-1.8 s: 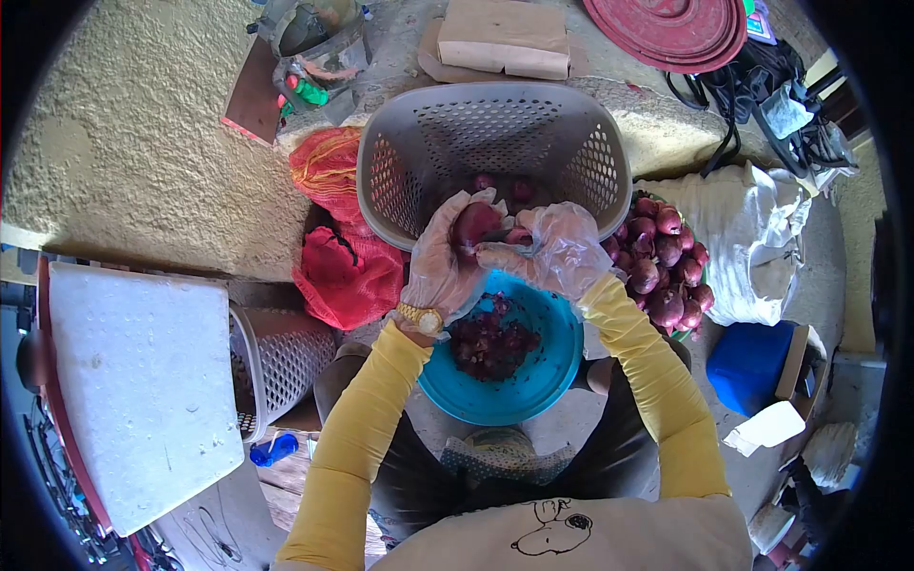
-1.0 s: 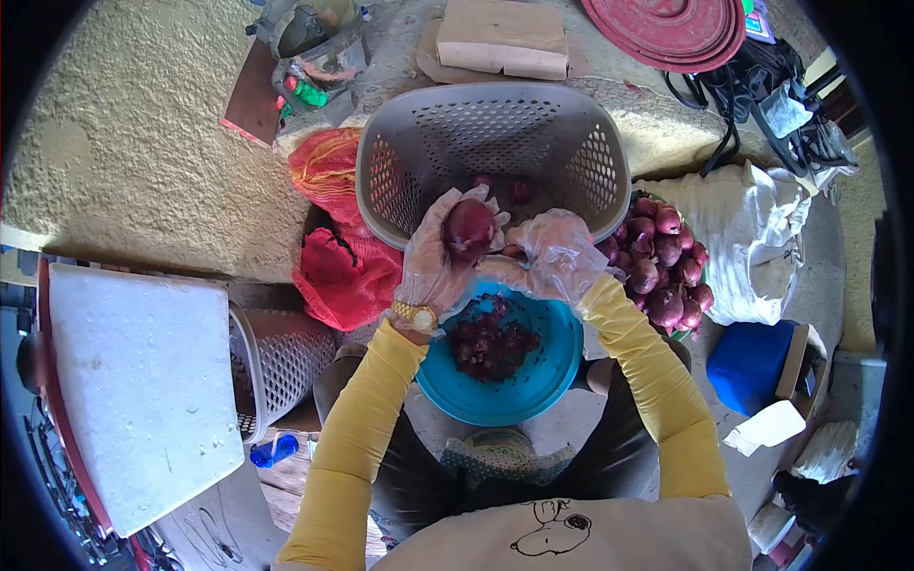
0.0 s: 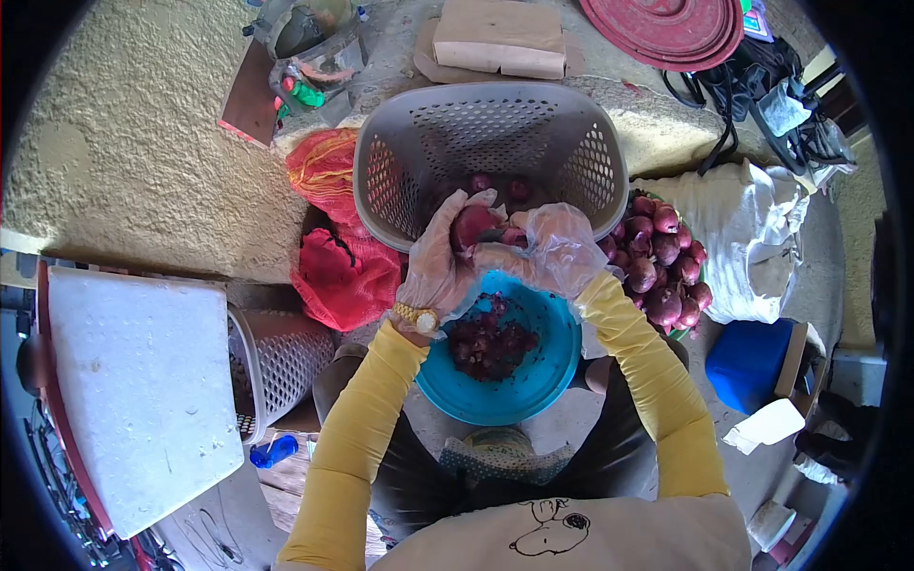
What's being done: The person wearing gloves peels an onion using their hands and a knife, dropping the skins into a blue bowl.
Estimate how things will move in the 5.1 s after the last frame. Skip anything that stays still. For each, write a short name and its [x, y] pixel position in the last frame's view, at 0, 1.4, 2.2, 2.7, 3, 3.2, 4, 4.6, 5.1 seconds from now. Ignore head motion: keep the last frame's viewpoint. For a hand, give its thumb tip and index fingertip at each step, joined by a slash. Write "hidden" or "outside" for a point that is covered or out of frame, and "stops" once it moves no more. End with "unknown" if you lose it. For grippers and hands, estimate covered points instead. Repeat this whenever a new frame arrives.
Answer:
small knife with pink handle: [504, 236] [504, 234] [506, 244] [499, 269] [505, 247] [504, 231] [506, 234] [506, 251] [503, 235]
right hand: [482, 268]/[514, 231] [487, 266]/[525, 235] [488, 269]/[504, 237] [485, 306]/[498, 258] [481, 282]/[505, 240] [486, 267]/[518, 229] [483, 258]/[515, 239] [480, 278]/[499, 249] [485, 268]/[519, 230]

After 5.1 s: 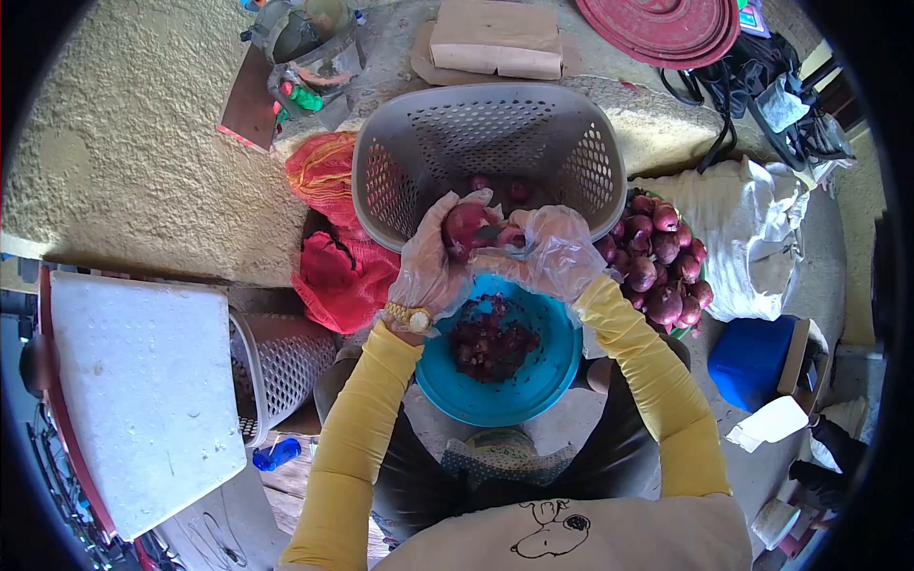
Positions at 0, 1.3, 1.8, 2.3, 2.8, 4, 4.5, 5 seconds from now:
left hand: [448, 197]/[481, 197] [447, 196]/[482, 195] [443, 193]/[480, 189] [442, 193]/[480, 190] [439, 194]/[477, 187] [440, 193]/[476, 182] [427, 191]/[458, 180] [436, 196]/[468, 186]
right hand: [483, 269]/[517, 231] [486, 259]/[516, 230] [480, 255]/[503, 230] [481, 250]/[498, 234] [480, 257]/[507, 228] [481, 246]/[508, 238] [478, 260]/[505, 237] [479, 253]/[509, 230]

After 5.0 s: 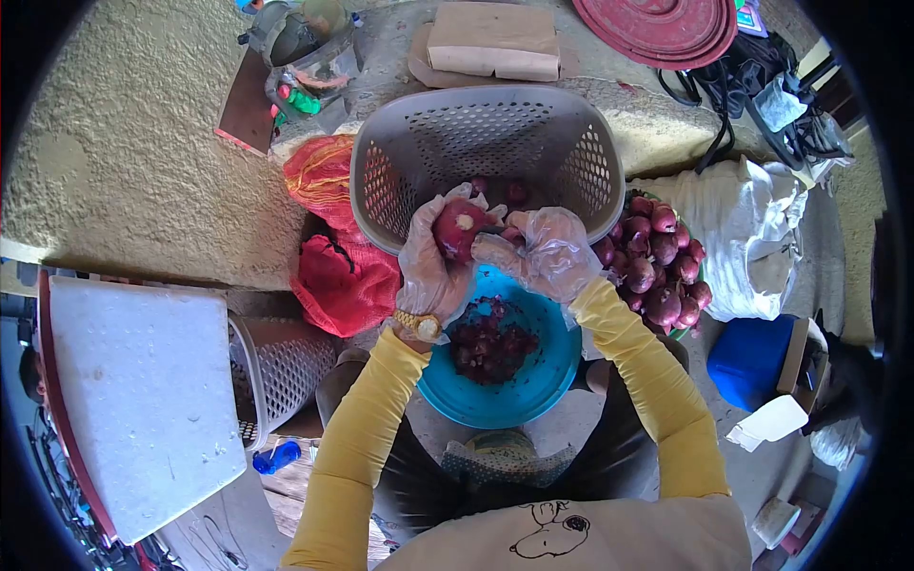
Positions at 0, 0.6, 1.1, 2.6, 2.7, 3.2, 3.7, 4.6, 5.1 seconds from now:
large red onion: [458, 228] [464, 227] [467, 227] [475, 213] [474, 212] [473, 223] [473, 237] [477, 240] [459, 240]
small knife with pink handle: [504, 233] [509, 231] [514, 234] [521, 213] [523, 210] [525, 216] [509, 235] [507, 247] [494, 295]
left hand: [434, 200]/[466, 189] [442, 197]/[471, 188] [443, 197]/[473, 186] [441, 189]/[479, 182] [439, 188]/[472, 180] [436, 188]/[479, 186] [467, 258]/[471, 196] [473, 214]/[481, 217] [453, 235]/[449, 192]
right hand: [477, 257]/[508, 233] [478, 250]/[502, 231] [482, 246]/[497, 242] [487, 247]/[531, 225] [491, 241]/[533, 225] [495, 250]/[536, 222] [497, 276]/[521, 229] [498, 274]/[513, 244] [484, 322]/[513, 290]

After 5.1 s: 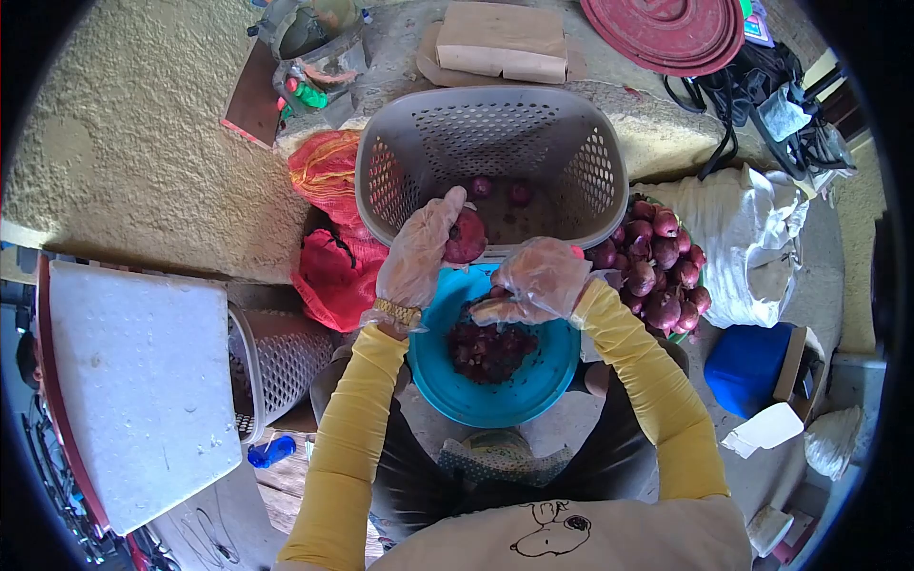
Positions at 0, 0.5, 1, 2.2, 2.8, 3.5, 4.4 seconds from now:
small knife with pink handle: [497, 293] [507, 259] [511, 234] [503, 262] [515, 238] [493, 287] [506, 250]
left hand: [458, 232]/[455, 189] [474, 244]/[459, 190] [467, 223]/[469, 206] [445, 199]/[466, 205] [459, 207]/[482, 215] [448, 195]/[475, 207] [468, 243]/[466, 187]
right hand: [486, 320]/[515, 289] [488, 303]/[520, 261] [496, 273]/[523, 221] [485, 306]/[518, 266] [489, 286]/[528, 238] [479, 324]/[502, 276] [484, 280]/[520, 250]

